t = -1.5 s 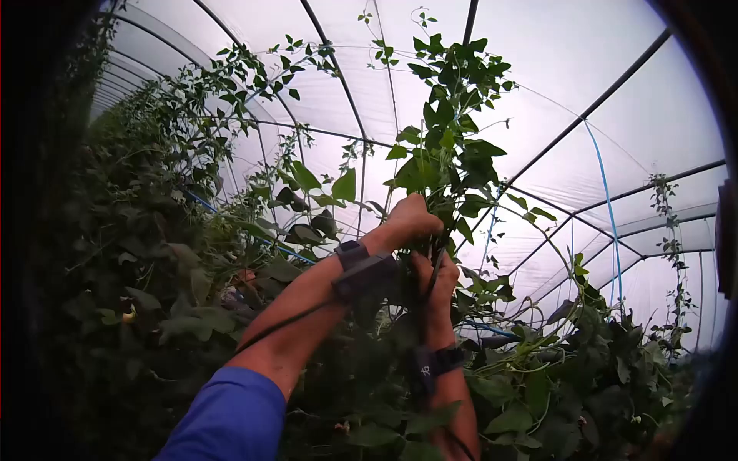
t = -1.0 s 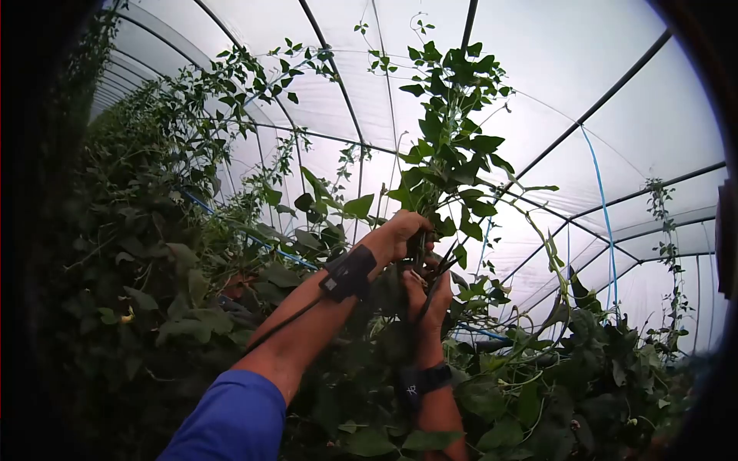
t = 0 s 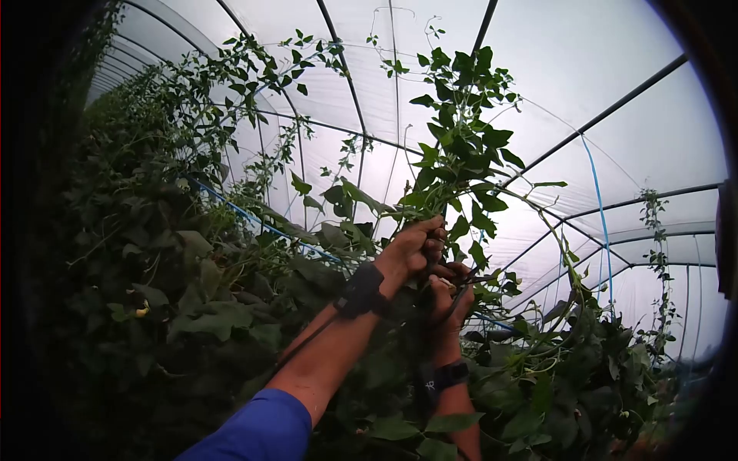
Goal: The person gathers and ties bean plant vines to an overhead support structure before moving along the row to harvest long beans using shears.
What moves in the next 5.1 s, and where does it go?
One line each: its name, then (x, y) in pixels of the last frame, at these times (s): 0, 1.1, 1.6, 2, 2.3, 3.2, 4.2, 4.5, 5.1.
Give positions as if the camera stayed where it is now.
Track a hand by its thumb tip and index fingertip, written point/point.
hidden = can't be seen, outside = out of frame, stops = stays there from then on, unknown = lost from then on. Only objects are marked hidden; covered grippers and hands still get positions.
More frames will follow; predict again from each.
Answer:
black shears: (458, 295) (469, 233) (471, 246) (481, 252) (475, 250) (461, 255) hidden hidden hidden
leafy bean vine bunch: (455, 173) (456, 164) (457, 172) (470, 174) (473, 162) (472, 156) (451, 175) (455, 182) (452, 217)
left hand: (440, 218)/(436, 226) (447, 261)/(442, 258) (445, 275)/(441, 267) (445, 266)/(445, 247) (453, 198)/(443, 197) (449, 214)/(454, 221) (404, 259)/(416, 264) (431, 258)/(434, 268) (405, 336)/(409, 326)
right hand: (436, 278)/(447, 268) (457, 215)/(457, 217) (459, 226)/(456, 235) (466, 237)/(464, 242) (463, 232)/(451, 243) (452, 244)/(453, 239) (450, 308)/(457, 292) (447, 241)/(454, 218) (429, 311)/(429, 301)

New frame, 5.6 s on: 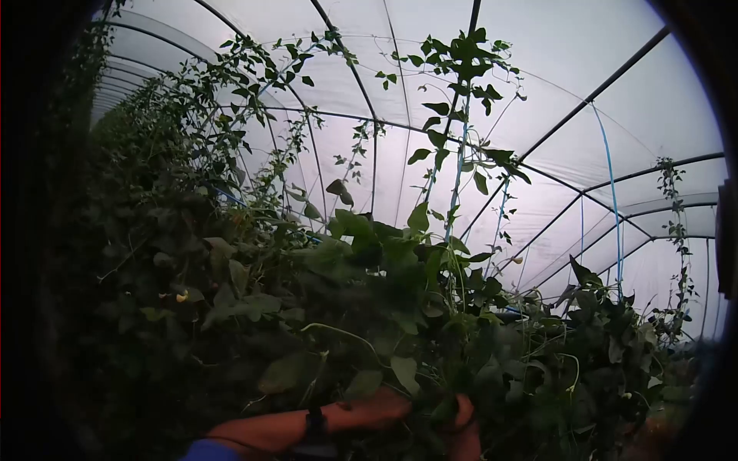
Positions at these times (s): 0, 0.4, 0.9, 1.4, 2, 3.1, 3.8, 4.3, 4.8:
black shears: hidden hidden hidden (460, 274) (455, 286) hidden hidden (484, 204) (470, 169)
leafy bean vine bunch: (444, 259) (427, 261) (414, 240) (423, 220) (459, 149) (452, 114) (448, 111) (447, 120) (444, 107)
left hand: (395, 415)/(414, 405) (367, 413)/(379, 408) (361, 420)/(367, 416) (447, 256)/(460, 246) (455, 171)/(454, 178) (436, 144)/(438, 148) (445, 148)/(445, 162) (449, 156)/(447, 166) (446, 165)/(442, 171)
right hand: (439, 404)/(444, 394) (522, 367)/(539, 352) (449, 270)/(462, 264) (445, 278)/(463, 265) (442, 286)/(459, 269) (438, 293)/(462, 277) (455, 282)/(466, 267) (479, 184)/(483, 183) (446, 163)/(444, 162)

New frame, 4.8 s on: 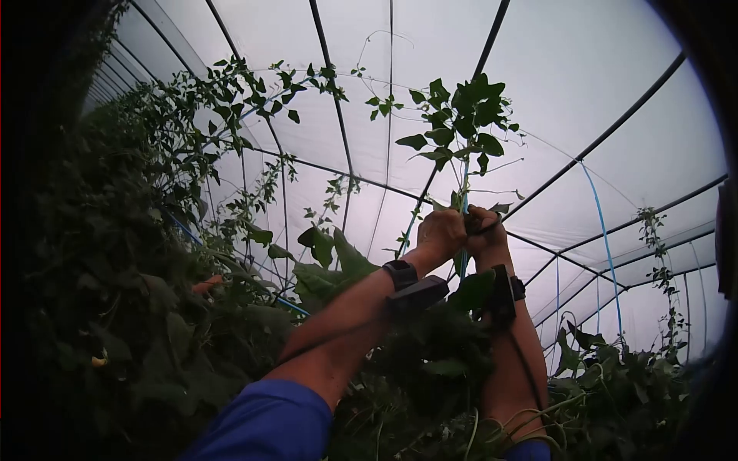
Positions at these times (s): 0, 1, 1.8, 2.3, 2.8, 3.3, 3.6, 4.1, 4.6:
black shears: (487, 225) (500, 248) (500, 251) (487, 251) (484, 277) (484, 309) (545, 298) (484, 248) hidden
leafy bean vine bunch: (464, 150) (475, 162) (478, 161) (463, 160) (464, 175) (485, 208) (479, 200) (464, 192) (464, 279)
left hand: (463, 219)/(454, 226) (482, 279)/(476, 278) (480, 232)/(473, 227) (466, 223)/(464, 227) (472, 221)/(474, 229) (467, 249)/(471, 265) (449, 236)/(450, 252) (453, 270)/(454, 285) (440, 398)/(446, 409)
right hand: (460, 217)/(455, 216) (484, 236)/(486, 245) (481, 255)/(474, 241) (472, 254)/(470, 262) (471, 271)/(468, 281) (469, 324)/(463, 319) (530, 290)/(519, 288) (449, 236)/(452, 231) (476, 328)/(472, 333)

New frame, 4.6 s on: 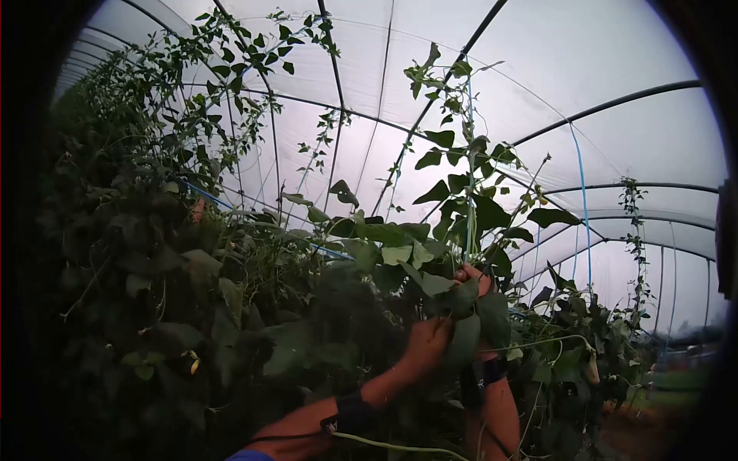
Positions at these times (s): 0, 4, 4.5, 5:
bean vine with long pods: hidden (104, 227) (94, 221) (82, 213)

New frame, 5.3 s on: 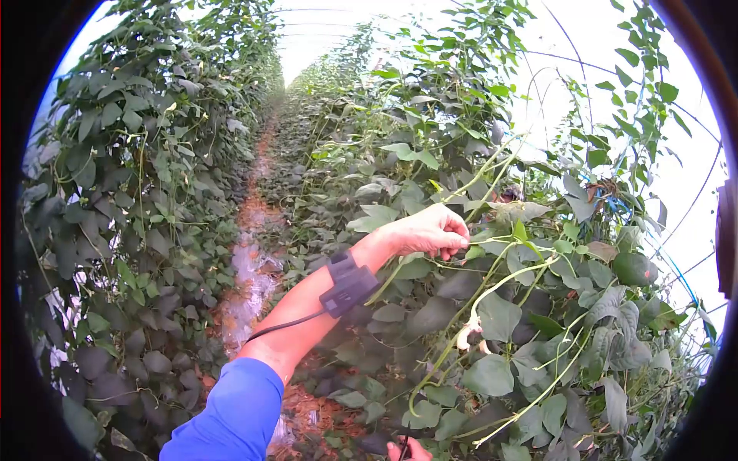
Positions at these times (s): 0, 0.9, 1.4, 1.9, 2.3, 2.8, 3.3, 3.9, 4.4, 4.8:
black shears: (405, 449) (439, 335) (443, 333) (436, 378) (618, 406) (649, 412) (702, 327) (645, 216) (603, 160) (592, 143)
bean vine with long pods: (507, 242) (490, 254) (493, 267) (493, 243) (517, 236) (537, 234) (578, 214) (578, 204) (549, 185) (544, 180)
left hand: (467, 244)/(464, 246) (424, 273)/(425, 275) (423, 301)/(425, 298) (406, 313)/(409, 311) (400, 316)/(401, 315) (421, 292)/(437, 293) (569, 260)/(588, 251) (583, 186)/(576, 163) (552, 165)/(547, 161) (540, 176)/(535, 170)
right hand: (394, 443)/(405, 438) (422, 324)/(429, 329) (425, 320)/(435, 328) (421, 363)/(433, 362) (631, 401)/(628, 376) (660, 394)/(664, 380) (700, 319)/(693, 318) (635, 204)/(639, 210) (591, 151)/(606, 158) (584, 141)/(599, 145)

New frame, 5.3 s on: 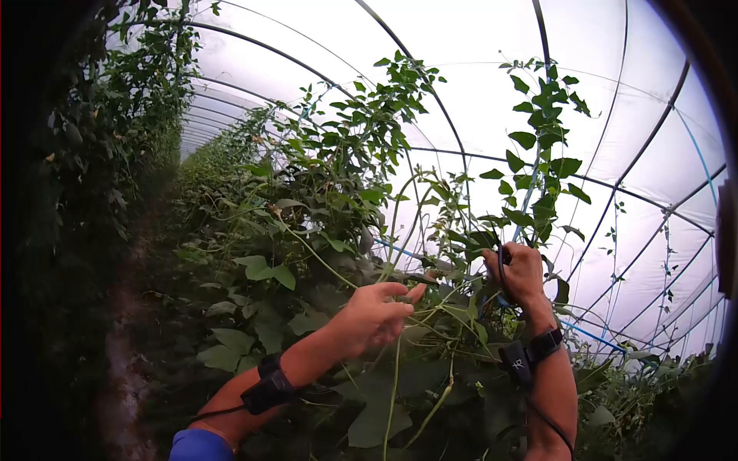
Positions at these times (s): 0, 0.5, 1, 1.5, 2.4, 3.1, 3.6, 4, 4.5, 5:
black shears: (502, 263) (558, 295) (553, 303) (547, 313) (547, 312) (584, 334) (591, 337) (607, 319) (549, 274) (529, 272)
bean vine with long pods: (427, 297) (442, 304) (449, 316) stops
slender climbing bean vine: (540, 156) (540, 156) (540, 156) (551, 169) (562, 168) (552, 176) (551, 177) (552, 182) (550, 185) (549, 190)
left hand: (413, 307)/(408, 293) (435, 313)/(432, 293) (569, 249)/(559, 231) (549, 233)/(530, 211) (564, 235)/(555, 232) (566, 243)/(561, 243) (564, 246)/(556, 246) (568, 258)/(563, 252) (522, 312)/(534, 295) (521, 338)/(532, 326)
right hand: (491, 251)/(507, 263) (559, 299)/(565, 304) (546, 319)/(555, 320) (548, 319)/(556, 322) (549, 320)/(556, 320) (578, 328)/(588, 320) (583, 334)/(590, 326) (600, 298)/(600, 316) (537, 274)/(548, 275) (514, 282)/(520, 275)

